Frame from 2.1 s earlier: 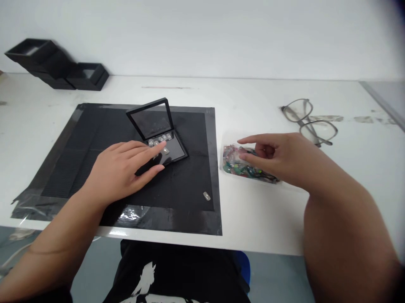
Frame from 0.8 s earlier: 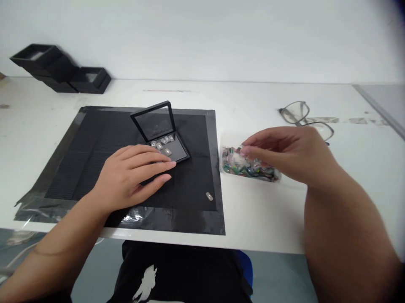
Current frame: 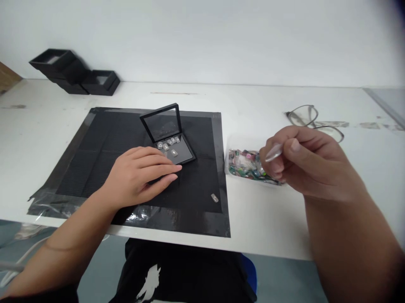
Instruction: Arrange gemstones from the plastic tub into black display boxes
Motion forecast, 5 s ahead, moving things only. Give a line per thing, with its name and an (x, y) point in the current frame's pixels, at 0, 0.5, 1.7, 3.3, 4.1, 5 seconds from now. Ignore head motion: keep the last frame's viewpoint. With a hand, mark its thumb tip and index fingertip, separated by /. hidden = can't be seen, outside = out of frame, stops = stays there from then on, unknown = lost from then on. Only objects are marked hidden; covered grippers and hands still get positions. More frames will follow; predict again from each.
clear elongated gemstone: (273, 152) (225, 172) (192, 187) (179, 150) hidden hidden
left hand: (173, 176)/(180, 169) (186, 187)/(187, 179) (194, 197)/(189, 195) (67, 141)/(138, 159) (163, 171)/(166, 178) (236, 159)/(234, 156)
right hand: (281, 141)/(273, 154) (233, 164)/(233, 172) (191, 195)/(184, 184) (184, 152)/(181, 148) (268, 146)/(274, 139) (292, 137)/(276, 133)

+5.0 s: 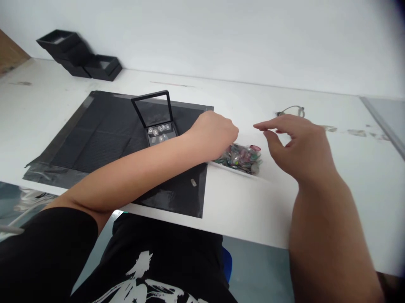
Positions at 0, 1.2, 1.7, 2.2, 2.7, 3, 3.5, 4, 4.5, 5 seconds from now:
clear plastic tub of gemstones: (235, 157) (238, 158) (239, 159) (240, 160) (239, 160) (236, 159) (230, 157) (228, 155) stops
left hand: (219, 150)/(217, 147) (226, 158)/(225, 159) (226, 162)/(232, 163) (230, 158)/(230, 157) (231, 160)/(231, 157) (239, 154)/(229, 151) (239, 138)/(211, 147) (222, 149)/(208, 152) (215, 156)/(216, 159) (224, 158)/(217, 155)
right hand: (269, 132)/(256, 128) (268, 135)/(257, 130) (264, 137)/(256, 132) (262, 138)/(254, 133) (260, 140)/(253, 134) (260, 140)/(254, 133) (250, 149)/(249, 153) (233, 160)/(228, 164) (229, 160)/(223, 163) (233, 156)/(232, 163)

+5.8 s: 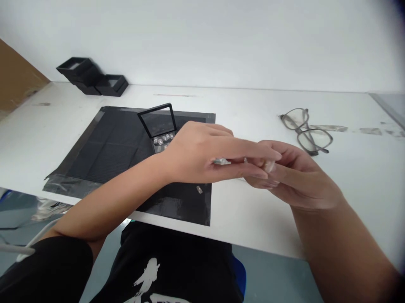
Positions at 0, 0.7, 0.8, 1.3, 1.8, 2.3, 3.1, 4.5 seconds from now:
black display box with clear gemstones: (161, 130) (161, 130) (161, 130) (161, 130) (161, 130) (161, 130) (157, 135) (171, 137)
clear plastic tub of gemstones: (224, 162) (232, 151) (238, 145) (222, 138) stops
pale translucent gemstone: (269, 166) (163, 153) (158, 150) (163, 156) (173, 153) (176, 144) (179, 144) (187, 146)
left hand: (262, 170)/(267, 162) (164, 164)/(171, 149) (159, 161)/(165, 146) (162, 159)/(164, 148) (155, 152)/(155, 139) (127, 124)/(143, 122) (104, 126)/(148, 125) (124, 123)/(156, 132)
right hand: (261, 165)/(263, 173) (234, 161)/(234, 156) (240, 152)/(240, 145) (163, 158)/(165, 159) (169, 151)/(177, 157) (174, 144)/(180, 149) (178, 142)/(182, 149) (187, 147)/(193, 150)

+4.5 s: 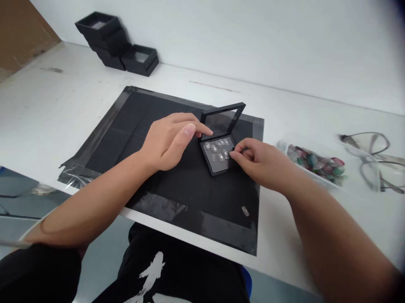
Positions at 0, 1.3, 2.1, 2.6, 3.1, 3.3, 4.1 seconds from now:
clear plastic tub of gemstones: (313, 163) (313, 163) (296, 180) (298, 201) stops
left hand: (191, 122)/(211, 135) (195, 125)/(211, 136) (236, 216)/(260, 208) (239, 224)/(251, 220) (234, 212)/(247, 211) (233, 209)/(248, 209) (246, 206)/(270, 195)
right hand: (231, 154)/(237, 159) (235, 153)/(229, 153) (311, 213)/(292, 202) (337, 210)/(322, 185) (254, 176)/(243, 174) (257, 178)/(247, 180) unknown

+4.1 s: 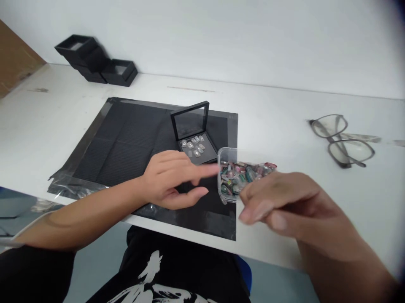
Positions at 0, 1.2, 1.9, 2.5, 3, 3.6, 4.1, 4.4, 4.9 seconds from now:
small clear gemstone: hidden (223, 215) (216, 210) (204, 194) (201, 194) (205, 149) (207, 149) stops
left hand: (208, 193)/(219, 179) (220, 216)/(222, 208) (211, 206)/(219, 205) (199, 207)/(212, 174) (203, 203)/(194, 175) (172, 124)/(168, 115) (177, 131)/(177, 116) (177, 131)/(178, 121) (178, 131)/(180, 121)

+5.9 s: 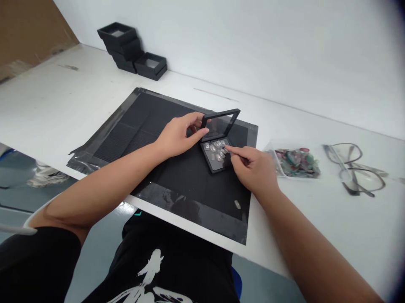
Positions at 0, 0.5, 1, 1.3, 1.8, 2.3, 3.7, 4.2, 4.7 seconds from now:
black display box with clear gemstones: (218, 141) (219, 140) (223, 153) (222, 152) (218, 147) (200, 140) (50, 55) (44, 50) (44, 50)
left hand: (206, 132)/(207, 123) (206, 130)/(211, 119) (204, 168)/(221, 158) (209, 172)/(221, 160) (205, 167)/(220, 157) (206, 160)/(208, 139) (70, 59)/(65, 56) (150, 71)/(153, 65) (170, 76)/(168, 72)
right hand: (236, 155)/(224, 149) (239, 148)/(238, 135) (231, 159)/(232, 161) (223, 166)/(226, 168) (214, 163)/(214, 165) (217, 163)/(212, 155) unknown

